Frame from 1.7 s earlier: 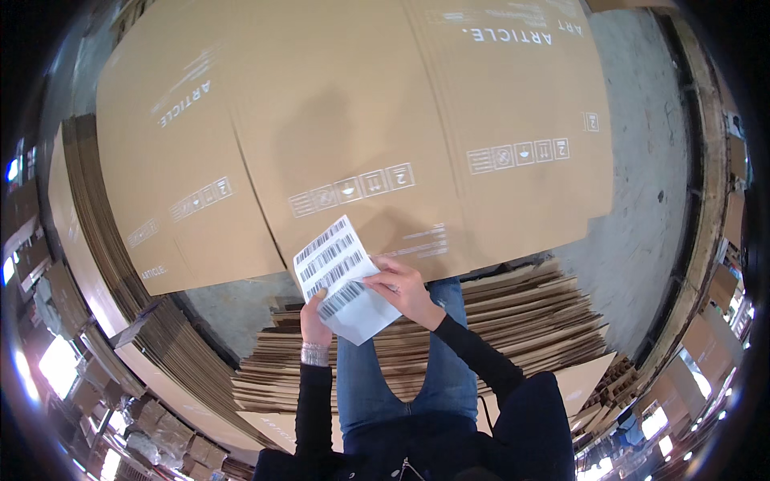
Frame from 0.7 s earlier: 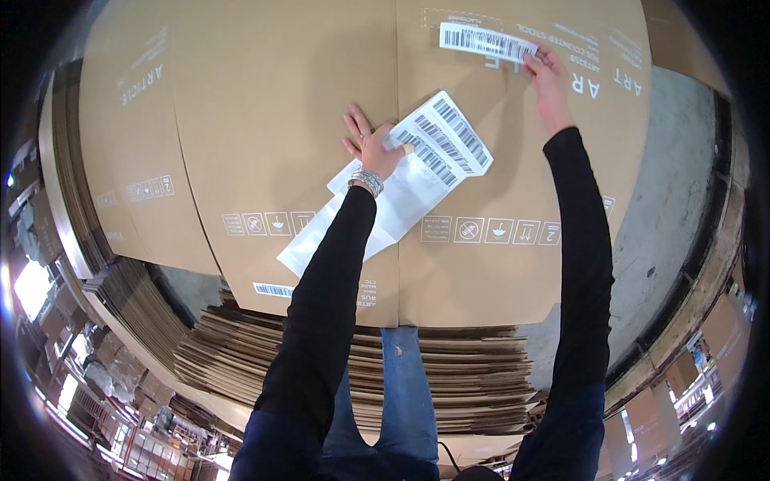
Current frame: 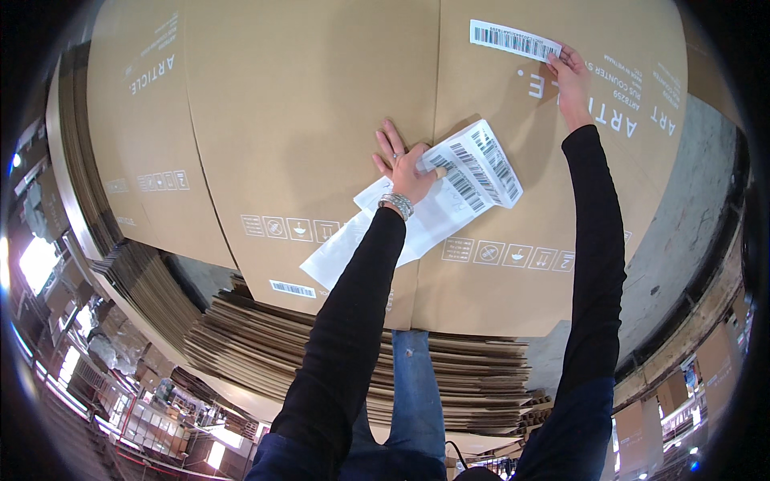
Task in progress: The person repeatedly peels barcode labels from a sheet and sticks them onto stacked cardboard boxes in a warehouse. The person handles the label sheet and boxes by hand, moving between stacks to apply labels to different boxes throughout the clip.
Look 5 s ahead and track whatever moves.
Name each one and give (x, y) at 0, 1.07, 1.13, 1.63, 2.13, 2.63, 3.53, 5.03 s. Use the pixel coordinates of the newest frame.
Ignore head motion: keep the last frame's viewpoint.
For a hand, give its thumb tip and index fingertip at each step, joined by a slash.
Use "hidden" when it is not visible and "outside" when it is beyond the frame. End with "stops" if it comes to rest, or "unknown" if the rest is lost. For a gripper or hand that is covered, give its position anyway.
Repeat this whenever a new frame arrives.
white barcode label backing sheet: (421, 207) (409, 196) (407, 191) (360, 267) (315, 419) (329, 457) (334, 460) (230, 347)
left hand: (439, 172)/(431, 157) (431, 158)/(415, 129) (426, 149)/(409, 120) (332, 267)/(339, 244) (306, 417)/(324, 406) (324, 453)/(341, 444) (323, 460)/(341, 448) (216, 351)/(220, 342)
right hand: (551, 53)/(553, 43) (589, 163)/(615, 157) (573, 196)/(596, 191) (365, 363)/(363, 359) (337, 439)/(346, 421) outside/(363, 473) (359, 479)/(370, 473) (252, 345)/(254, 337)

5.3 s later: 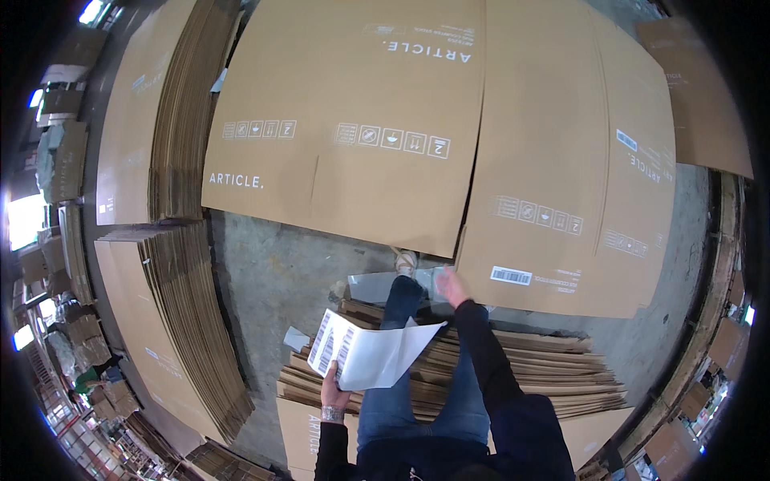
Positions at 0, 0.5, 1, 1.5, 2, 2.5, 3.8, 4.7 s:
white barcode label backing sheet: (367, 354) (347, 348) (344, 341) (477, 408) (528, 300) (490, 305) (412, 221) (424, 218)
flattened ARTICLE cardboard box: (351, 102) (345, 106) (358, 82) (441, 171) stops
white barcode sticker: hidden hidden hidden hidden (529, 304) (491, 328) (507, 112) (495, 106)
left hand: (334, 363)/(342, 355) (314, 361)/(322, 354) (311, 351)/(317, 343) (449, 423)/(455, 411) (511, 298)/(508, 280) (470, 304)/(469, 295) (424, 185)/(419, 177) (423, 191)/(422, 183)
right hand: (447, 265)/(441, 270) (463, 247)/(458, 248) (471, 256)/(468, 247) (556, 338)/(564, 326) (559, 323)/(565, 293) (527, 320)/(528, 306) (534, 114)/(532, 112) (515, 105)/(516, 102)

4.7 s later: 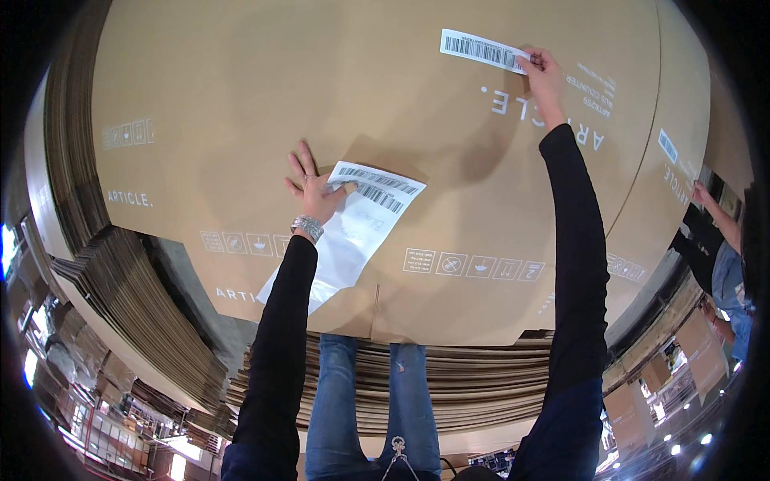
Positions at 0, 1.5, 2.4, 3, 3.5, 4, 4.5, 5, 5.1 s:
white barcode label backing sheet: (351, 231) (280, 324) outside outside outside outside (504, 438) (430, 405) (430, 411)
flattened ARTICLE cardboard box: (397, 138) (392, 111) (237, 67) (694, 283) (604, 295) stops
white barcode sticker: (484, 51) (471, 37) (588, 48) hidden hidden hidden hidden hidden hidden
white barcode sticker: hidden hidden hidden hidden outside outside (502, 442) (512, 312) (511, 301)
left hand: (351, 187)/(350, 174) (253, 311)/(256, 306) outside outside outside outside (478, 430)/(480, 418) (404, 429)/(405, 414) (405, 432)/(405, 416)
right hand: (521, 57)/(522, 51) (486, 363)/(472, 352) (433, 333)/(427, 332) (467, 409)/(462, 396) outside outside (532, 443)/(533, 448) (529, 311)/(530, 310) (528, 303)/(529, 301)

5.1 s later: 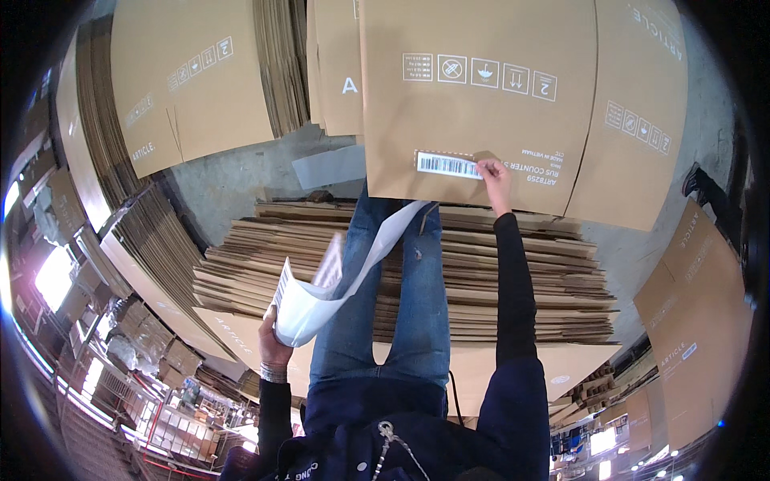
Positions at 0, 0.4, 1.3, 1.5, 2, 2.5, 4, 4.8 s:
white barcode label backing sheet: (319, 298) (324, 304) (324, 284) (329, 277) (349, 223) (438, 247) (580, 124) (565, 60)
white barcode sticker: hidden hidden hidden hidden (325, 207) (485, 202) (675, 162) (657, 8)
left hand: (270, 308)/(283, 295) (275, 308)/(289, 296) (277, 294)/(290, 282) (281, 283)/(294, 270) (324, 247)/(325, 222) (439, 238)/(434, 224) (621, 146)/(608, 132) (571, 37)/outside
right hand: (476, 166)/(478, 164) (473, 162)/(475, 160) (442, 159)/(447, 158) (429, 152)/(432, 152) (394, 215)/(423, 171) (445, 229)/(451, 210) (657, 151)/(660, 134) (651, 26)/(651, 27)

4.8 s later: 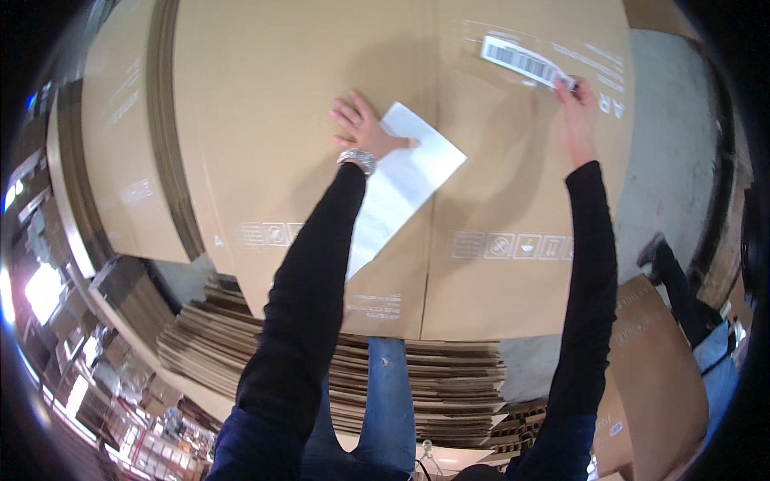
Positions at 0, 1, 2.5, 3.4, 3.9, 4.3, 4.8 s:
white barcode label backing sheet: (397, 186) (394, 183) (368, 208) hidden hidden hidden hidden
long white barcode label sheet: hidden hidden hidden (286, 322) (278, 310) (183, 313) (168, 320)
flattened ARTICLE cardboard box: (126, 138) (126, 138) (126, 138) (126, 138) (126, 138) (126, 138) (136, 171)
white barcode sticker: (527, 63) (509, 40) hidden (496, 36) stops
left hand: (414, 146)/(347, 97) (418, 152)/(350, 100) (359, 210)/(344, 170) (252, 272)/(247, 253) (249, 280)/(252, 273) (158, 307)/(155, 292) (149, 334)/(153, 327)
right hand: (557, 81)/(561, 80) (537, 52)/(539, 50) (384, 233)/(406, 224) (315, 376)/(322, 371) (311, 310)/(321, 290) (186, 318)/(185, 289) (201, 246)/(216, 236)

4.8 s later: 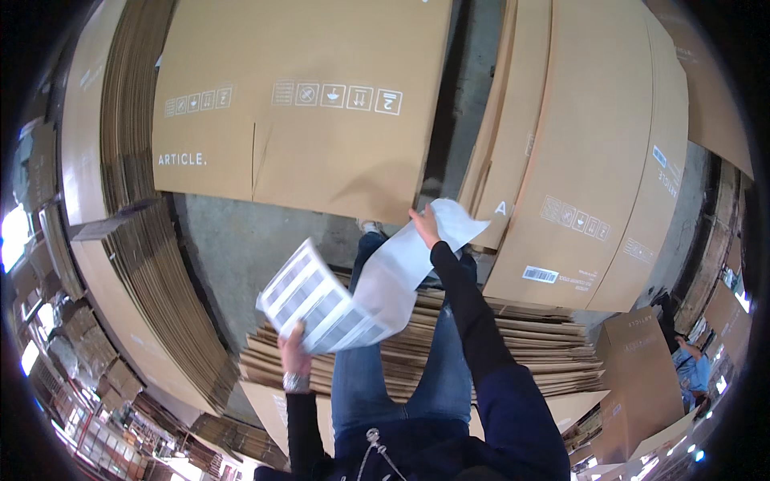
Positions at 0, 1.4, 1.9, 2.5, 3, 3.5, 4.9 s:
long white barcode label sheet: (355, 298) (421, 270) (420, 265) (388, 166) (383, 164) (383, 164) (369, 196)
flattened ARTICLE cardboard box: (301, 78) (364, 92) stops
white barcode sticker: hidden (437, 322) (436, 304) (488, 98) (429, 28) (427, 26) (426, 15)
left hand: (299, 324)/(296, 312) (388, 251)/(390, 229) (379, 241)/(380, 226) (381, 137)/(376, 123) (385, 143)/(375, 128) (384, 145)/(377, 132) (354, 177)/(344, 173)
right hand: (410, 207)/(422, 202) (475, 282)/(471, 247) (485, 291)/(478, 285) (524, 113)/(526, 105) (459, 31)/(457, 26) (454, 26)/(452, 21) (554, 234)/(561, 233)

